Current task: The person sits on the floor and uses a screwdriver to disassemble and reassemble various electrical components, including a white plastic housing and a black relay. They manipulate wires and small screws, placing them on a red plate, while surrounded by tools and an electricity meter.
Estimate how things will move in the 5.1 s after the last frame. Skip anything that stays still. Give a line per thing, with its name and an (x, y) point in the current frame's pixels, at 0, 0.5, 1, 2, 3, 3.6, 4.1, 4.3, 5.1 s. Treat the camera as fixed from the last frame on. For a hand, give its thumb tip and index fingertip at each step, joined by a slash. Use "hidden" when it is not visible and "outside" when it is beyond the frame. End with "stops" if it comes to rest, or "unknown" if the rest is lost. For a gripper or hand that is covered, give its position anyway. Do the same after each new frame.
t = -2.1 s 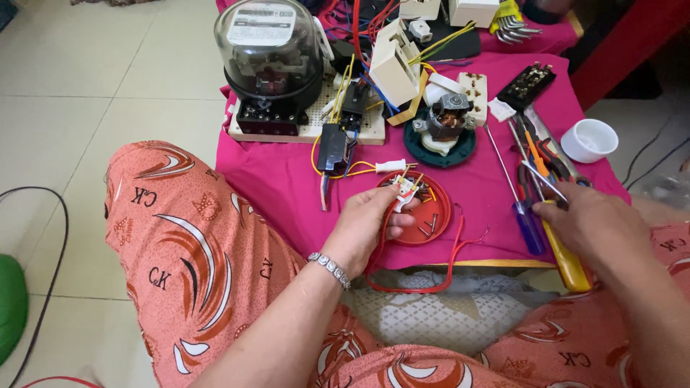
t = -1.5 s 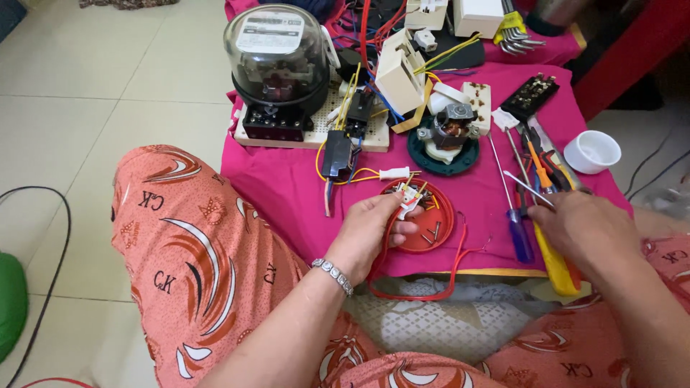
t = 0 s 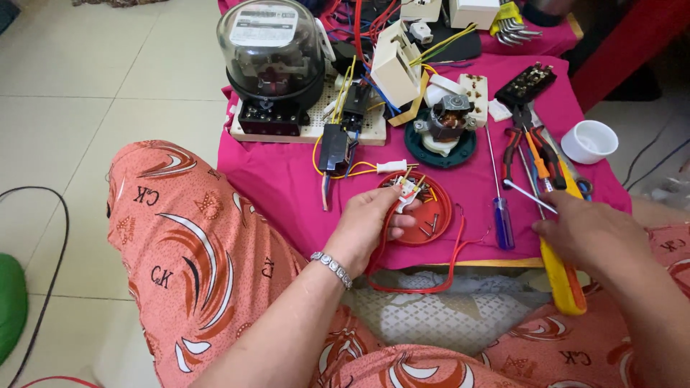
white plug housing: (406, 193) (406, 194) (407, 195) (407, 194) (406, 191) (397, 190) (398, 191) (396, 192) (379, 201)
long red-handled screwdriver: (551, 209) (569, 146) (577, 157) (565, 211) (532, 187) (506, 192) stops
large yellow and orange screwdriver: (554, 261) (543, 244) (543, 244) (544, 222) stops
small orange tester screwdriver: (539, 164) (539, 164) (539, 164) (539, 164) (539, 164) (539, 164) (539, 164) (526, 150) (419, 206)
red and black pliers: (525, 137) (523, 138) (525, 148) (515, 147) stops
small white cord clamp with screws: hidden hidden hidden hidden hidden (396, 197) (396, 199) (394, 198) (381, 207)
left hand: (395, 188)/(411, 193) (395, 189)/(411, 194) (395, 189)/(411, 196) (394, 190)/(409, 198) (394, 186)/(409, 189) (386, 189)/(396, 176) (387, 188)/(398, 177) (385, 183)/(397, 181) (374, 167)/(390, 171)
right hand: (540, 223)/(555, 201) (551, 162)/(571, 170) (563, 181)/(581, 187) (524, 219)/(565, 216) (525, 199)/(523, 183) (510, 142)/(518, 125) (557, 167)/(567, 169) (528, 169)/(547, 156) (429, 219)/(416, 192)

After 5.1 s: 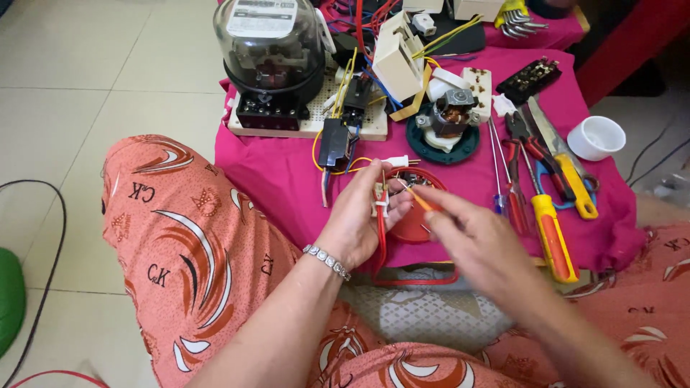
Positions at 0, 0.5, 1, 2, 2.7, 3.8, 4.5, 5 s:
white plug housing: (381, 197) (373, 196) (372, 190) (385, 201) (385, 204) (493, 167) (514, 104) (514, 104)
red wire with plug pins: (412, 282) (404, 285) (398, 285) (415, 278) (412, 280) stops
small orange tester screwdriver: (424, 204) (397, 223) (390, 228) (455, 238) (411, 209) (530, 154) (552, 139) (529, 146)
small white cord clamp with screws: (382, 204) (375, 201) (394, 207) (436, 220) stops
left hand: (375, 163)/(392, 167) (366, 163)/(384, 165) (367, 162)/(384, 165) (387, 168)/(405, 165) (375, 157)/(398, 151) (358, 154)/(380, 155) (385, 183)/(389, 175) (383, 186)/(385, 177)
right hand: (431, 217)/(418, 189) (410, 242)/(391, 212) (403, 239)/(375, 194) (465, 247)/(442, 211) (392, 228)/(398, 230) (503, 164)/(505, 179) (555, 165)/(558, 143) (534, 164)/(539, 149)

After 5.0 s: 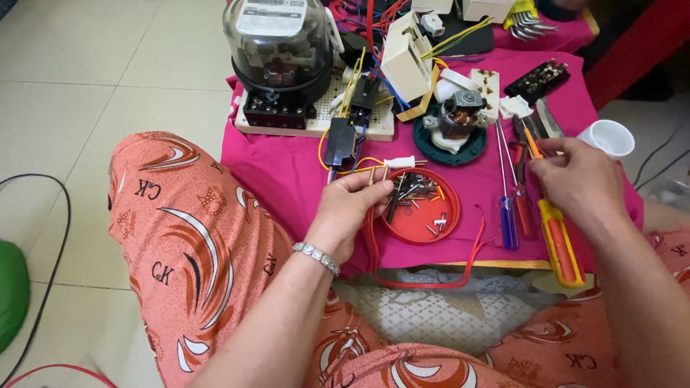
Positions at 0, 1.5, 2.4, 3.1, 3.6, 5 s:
long red-handled screwdriver: (519, 191) (556, 208) (480, 249) (492, 264) (485, 256) (462, 240)
small orange tester screwdriver: (534, 147) (461, 167) stops
left hand: (385, 186)/(388, 176) (392, 186)/(397, 177) (382, 170)/(393, 173) (388, 174)/(399, 175) (387, 176)/(398, 176) (400, 188)/(405, 191)
right hand: (539, 165)/(543, 150) (571, 244)/(565, 226) (503, 272)/(482, 250) (518, 263)/(481, 267) (503, 283)/(479, 249) (470, 255)/(465, 252)

